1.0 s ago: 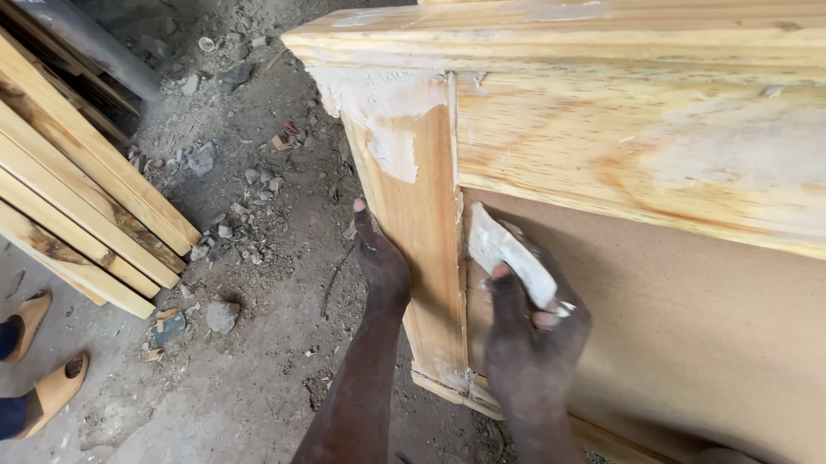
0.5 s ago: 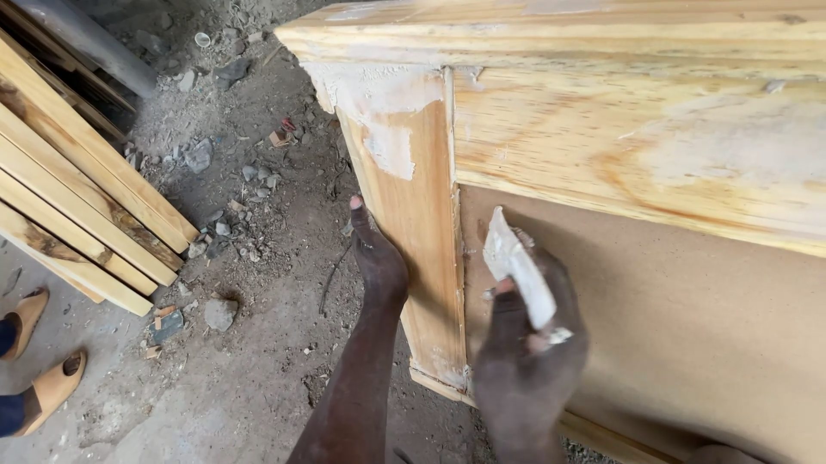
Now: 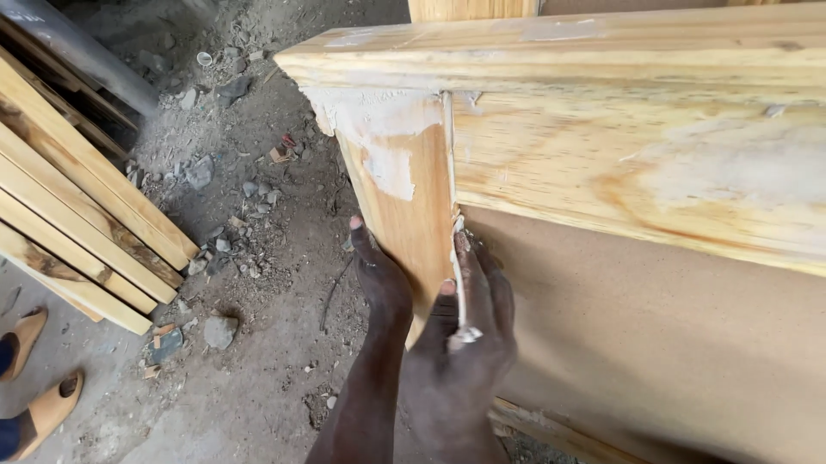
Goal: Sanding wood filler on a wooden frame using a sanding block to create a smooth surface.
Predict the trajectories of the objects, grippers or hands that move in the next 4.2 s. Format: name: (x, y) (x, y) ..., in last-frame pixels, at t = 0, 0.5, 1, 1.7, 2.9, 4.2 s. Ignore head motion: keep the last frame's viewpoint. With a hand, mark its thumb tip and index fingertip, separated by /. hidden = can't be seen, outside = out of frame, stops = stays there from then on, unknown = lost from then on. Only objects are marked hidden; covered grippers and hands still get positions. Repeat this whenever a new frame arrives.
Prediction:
white putty scraper card: (458, 277) (531, 281) (463, 308) (476, 299) (505, 288) (535, 270)
left hand: (352, 224)/(387, 215) (352, 225)/(362, 219) (353, 225)/(388, 214) (356, 220)/(379, 215) (374, 227)/(397, 222) (358, 229)/(381, 217)
right hand: (458, 285)/(464, 242) (516, 279)/(522, 269) (466, 296)/(465, 288) (465, 311)/(488, 273) (486, 303)/(487, 268) (520, 280)/(524, 254)

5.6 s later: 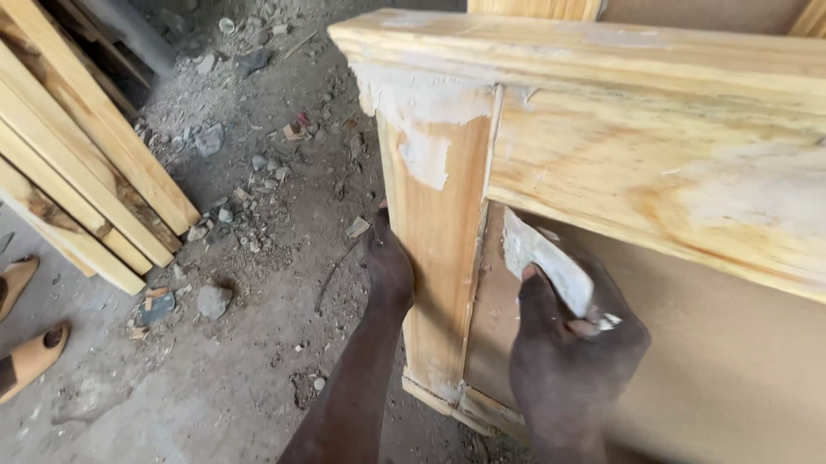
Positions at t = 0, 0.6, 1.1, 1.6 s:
white putty scraper card: (546, 263) (491, 345) (493, 379) (521, 268)
left hand: (378, 208)/(391, 216) (381, 218)/(401, 227) (381, 210)/(396, 226) (384, 221)/(419, 258)
right hand: (533, 268)/(547, 239) (501, 360)/(478, 318) (487, 381)/(502, 366) (505, 271)/(540, 247)

